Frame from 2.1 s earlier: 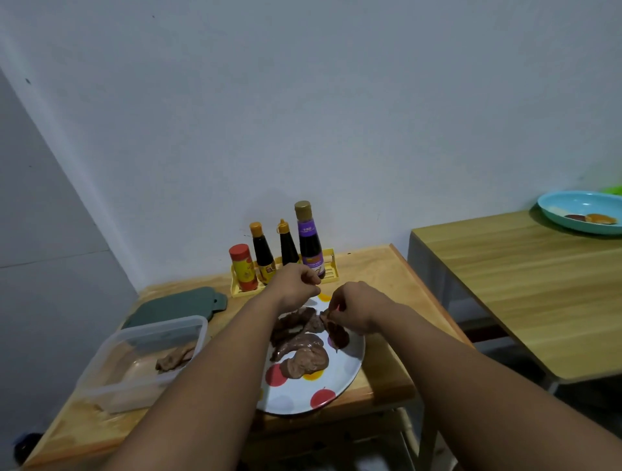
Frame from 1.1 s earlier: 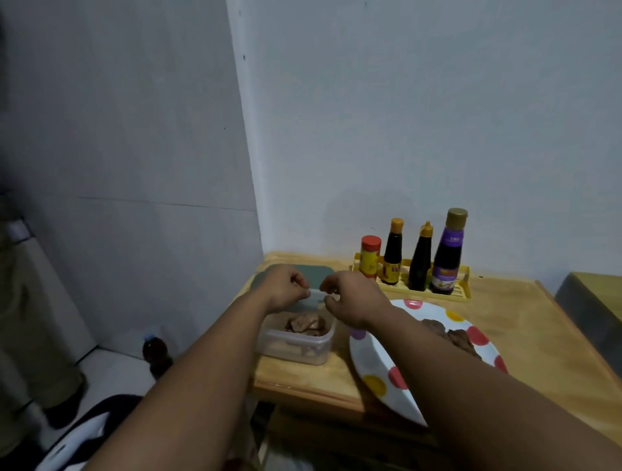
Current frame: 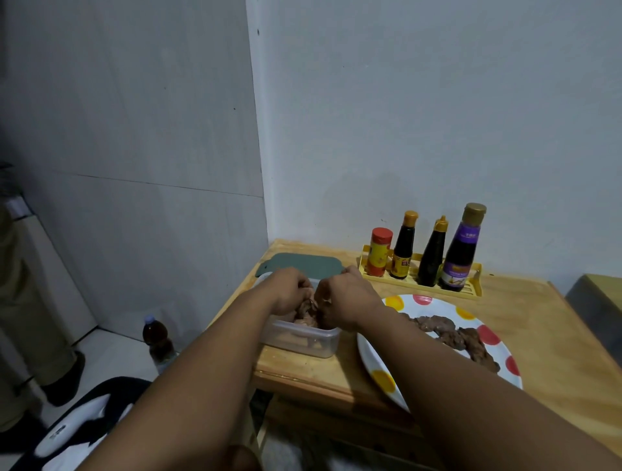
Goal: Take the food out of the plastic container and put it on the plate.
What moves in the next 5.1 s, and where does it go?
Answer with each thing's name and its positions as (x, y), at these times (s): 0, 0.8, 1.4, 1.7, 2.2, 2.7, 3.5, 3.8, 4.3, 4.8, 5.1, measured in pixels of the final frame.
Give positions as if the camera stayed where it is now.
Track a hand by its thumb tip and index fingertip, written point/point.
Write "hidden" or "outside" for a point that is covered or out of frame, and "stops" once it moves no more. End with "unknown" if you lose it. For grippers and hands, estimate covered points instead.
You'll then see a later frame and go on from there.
brown slice of meat: (307, 311) (360, 272) (421, 294) (416, 323) (396, 337) stops
brown slice of meat: hidden (317, 317) (317, 317) (317, 317) (317, 317) (317, 317) (317, 317) (317, 317) (318, 315) (303, 292) (314, 277)
left hand: (307, 288)/(309, 297) (357, 253)/(362, 261) (424, 284)/(423, 287) (427, 310)/(425, 306) (404, 325)/(400, 318) (387, 283)/(385, 283) (301, 290)/(299, 297) (302, 311)/(300, 314) (307, 317)/(304, 318) (301, 276)/(296, 290) (313, 253)/(316, 258)
right hand: (321, 300)/(316, 295) (362, 273)/(370, 259) (453, 266)/(440, 283) (437, 305)/(435, 307) (421, 313)/(417, 317) (417, 290)/(419, 295) (322, 283)/(313, 281) (320, 294)/(311, 289) (320, 294)/(311, 291) (328, 281)/(315, 273) (327, 272)/(334, 245)

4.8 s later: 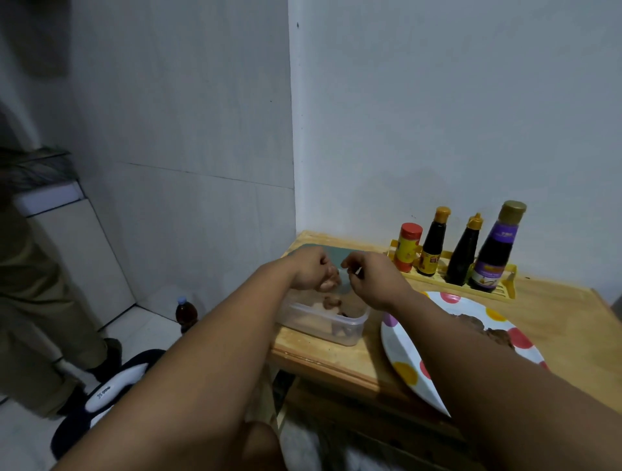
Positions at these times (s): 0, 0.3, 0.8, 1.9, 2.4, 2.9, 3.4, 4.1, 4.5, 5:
brown slice of meat: (329, 281) (343, 266) (428, 275) (513, 355) (498, 351) stops
small brown piece of meat: (332, 303) (332, 303) (332, 303) (332, 303) (332, 303) (332, 303) (332, 303) (334, 301) (335, 299) (351, 273)
left hand: (328, 265)/(323, 278) (342, 243)/(345, 248) (430, 260)/(432, 254) (497, 341)/(497, 349) (444, 294)/(446, 296) (352, 282)/(357, 282) (324, 294)/(332, 289) (328, 306)/(329, 301) (326, 298)/(326, 297) (338, 277)/(337, 275)
right hand: (355, 272)/(343, 263) (355, 262)/(363, 237) (437, 268)/(438, 251) (513, 321)/(523, 336) (474, 309)/(480, 317) (385, 286)/(383, 286) (351, 304)/(340, 293) (338, 311)/(340, 306) (339, 311)/(339, 305) (352, 267)/(353, 265)

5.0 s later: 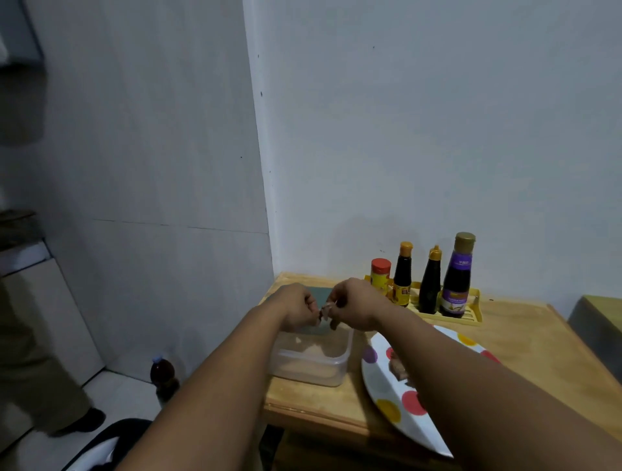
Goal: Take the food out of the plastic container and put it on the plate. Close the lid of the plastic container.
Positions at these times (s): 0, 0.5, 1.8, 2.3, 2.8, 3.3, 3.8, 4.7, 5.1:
green container lid: (318, 294) (318, 294) (318, 294) (318, 294) (305, 295) (303, 285) (299, 260) (307, 324) (303, 328)
small brown piece of meat: (328, 313) (394, 328) (396, 376) stops
left hand: (315, 318)/(314, 316) (375, 318)/(369, 314) (341, 290)/(336, 293) (279, 282)/(287, 283) (272, 300)/(269, 300) (275, 292)/(267, 286) (266, 256)/(255, 252) (265, 318)/(260, 314) (261, 324)/(257, 315)
right hand: (327, 307)/(328, 304) (391, 335)/(393, 333) (393, 317)/(389, 297) (354, 310)/(349, 287) (335, 316)/(333, 287) (334, 300)/(331, 278) (330, 277)/(328, 254) (357, 344)/(344, 308) (354, 346)/(340, 312)

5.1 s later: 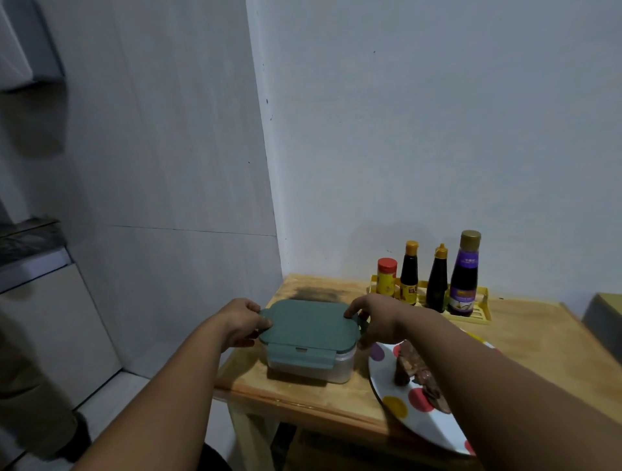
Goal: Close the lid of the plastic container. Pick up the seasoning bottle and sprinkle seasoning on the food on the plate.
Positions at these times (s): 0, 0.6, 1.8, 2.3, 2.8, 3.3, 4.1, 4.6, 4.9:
yellow seasoning bottle with red cap: (386, 279) (386, 279) (388, 283) (399, 262) (432, 234) (471, 248) (519, 282) (526, 270) (535, 267)
left hand: (269, 323)/(265, 315) (270, 326)/(267, 317) (396, 274)/(389, 261) (407, 252)/(399, 232) (441, 220)/(435, 196) (468, 193)/(464, 210) (445, 283)/(445, 297) (411, 344)/(398, 328) (401, 342)/(390, 329)
right hand: (360, 344)/(345, 311) (362, 349)/(347, 314) (396, 309)/(396, 276) (402, 294)/(405, 261) (426, 251)/(431, 230) (472, 267)/(462, 230) (526, 308)/(522, 269) (559, 274)/(532, 246) (574, 268)/(543, 241)

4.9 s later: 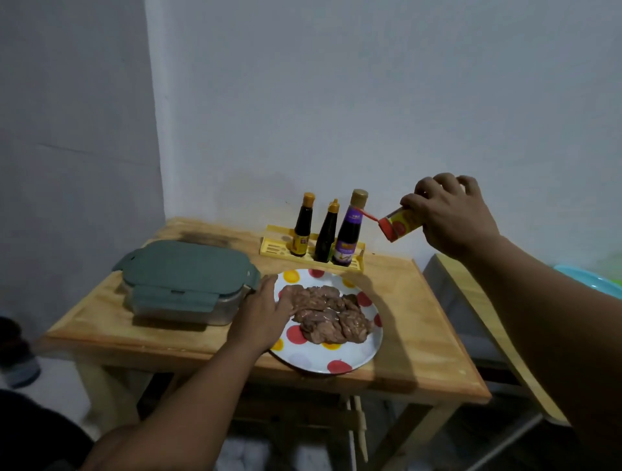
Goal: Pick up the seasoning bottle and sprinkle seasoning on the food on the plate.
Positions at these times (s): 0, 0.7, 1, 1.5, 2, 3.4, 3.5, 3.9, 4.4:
yellow seasoning bottle with red cap: (402, 222) (402, 208) (396, 197) (380, 202) (385, 219) (381, 234) (382, 235) (384, 233) (387, 231)
right hand: (428, 225)/(412, 201) (427, 211)/(415, 191) (418, 206)/(411, 178) (404, 205)/(390, 181) (405, 221)/(389, 198) (401, 235)/(386, 212) (402, 235)/(388, 214) (408, 231)/(394, 213) (407, 231)/(400, 211)

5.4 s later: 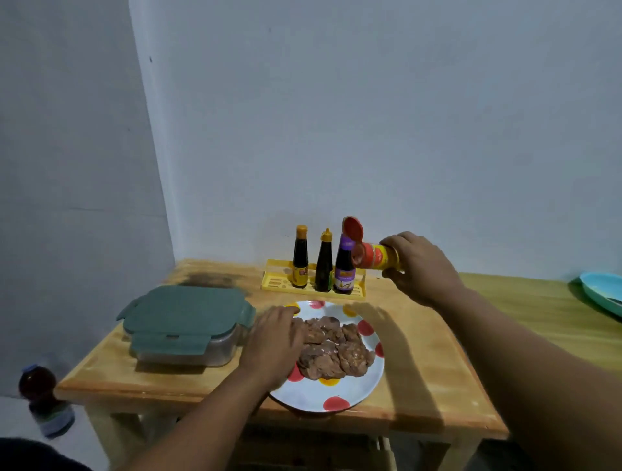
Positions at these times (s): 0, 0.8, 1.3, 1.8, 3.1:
yellow seasoning bottle with red cap: (376, 256) (347, 265) (338, 264) (323, 274) (279, 257)
left hand: (300, 320)/(297, 305) (361, 253)/(342, 220) (346, 260)/(309, 213) (332, 262)/(330, 247) (282, 250)/(282, 234)
right hand: (383, 275)/(381, 245) (342, 274)/(343, 252) (333, 273)/(332, 252) (318, 283)/(321, 264) (274, 278)/(283, 248)

